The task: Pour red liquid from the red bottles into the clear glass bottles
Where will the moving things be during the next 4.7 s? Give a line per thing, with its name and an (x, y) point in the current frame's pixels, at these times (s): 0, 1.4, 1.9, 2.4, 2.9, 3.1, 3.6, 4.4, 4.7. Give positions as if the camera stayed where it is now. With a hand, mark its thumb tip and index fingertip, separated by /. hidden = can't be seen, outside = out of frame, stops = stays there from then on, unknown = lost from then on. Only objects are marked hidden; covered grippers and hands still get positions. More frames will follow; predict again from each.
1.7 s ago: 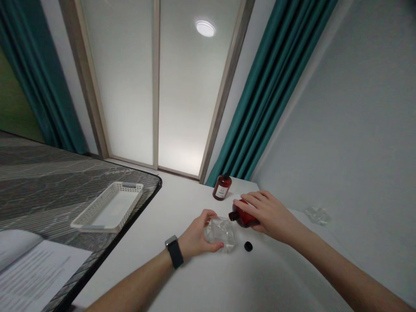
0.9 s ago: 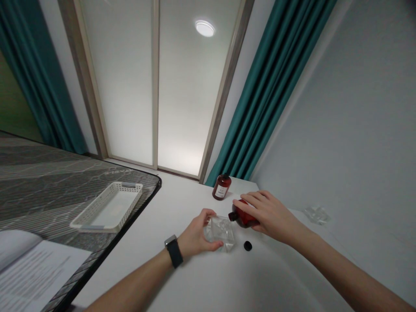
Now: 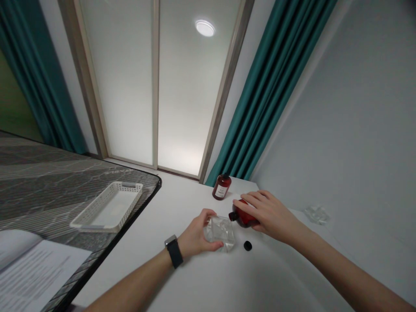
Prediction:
left hand: (221, 245)/(217, 219) (223, 246)/(217, 219) (223, 245)/(217, 218) (223, 245)/(217, 219) (221, 243)/(216, 217) (221, 244)/(217, 218) (220, 244)/(216, 218) (225, 252)/(219, 224) (218, 253)/(219, 226)
right hand: (250, 221)/(234, 204) (250, 220)/(233, 204) (251, 220)/(233, 203) (244, 223)/(234, 197) (241, 216)/(245, 198) (236, 218)/(243, 199) (252, 216)/(262, 200) (226, 251)/(232, 218) (225, 254)/(228, 221)

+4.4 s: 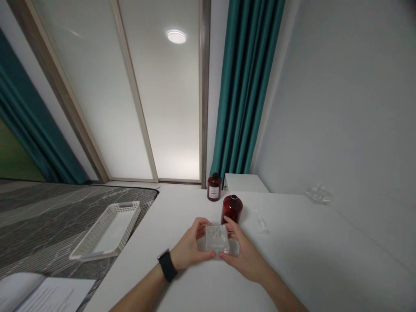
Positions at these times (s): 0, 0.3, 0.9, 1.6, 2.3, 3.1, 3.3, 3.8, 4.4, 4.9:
small black bottle cap: (247, 243) (247, 243) (247, 243) (247, 243) (247, 243) (247, 238) (248, 225) (252, 220) (253, 218) (255, 217)
left hand: (218, 256)/(211, 227) (214, 258)/(212, 230) (222, 238)/(218, 226) (211, 236)/(213, 227) (213, 250)/(216, 227) (209, 248)/(214, 228) (209, 249)/(214, 228) (211, 249)/(214, 229) (218, 219)/(218, 204) (235, 212)/(231, 194)
right hand: (223, 254)/(224, 218) (223, 257)/(221, 222) (222, 258)/(222, 219) (222, 257)/(224, 217) (250, 232)/(239, 221) (246, 240)/(241, 237) (248, 221)/(245, 222) (256, 214)/(255, 218) stops

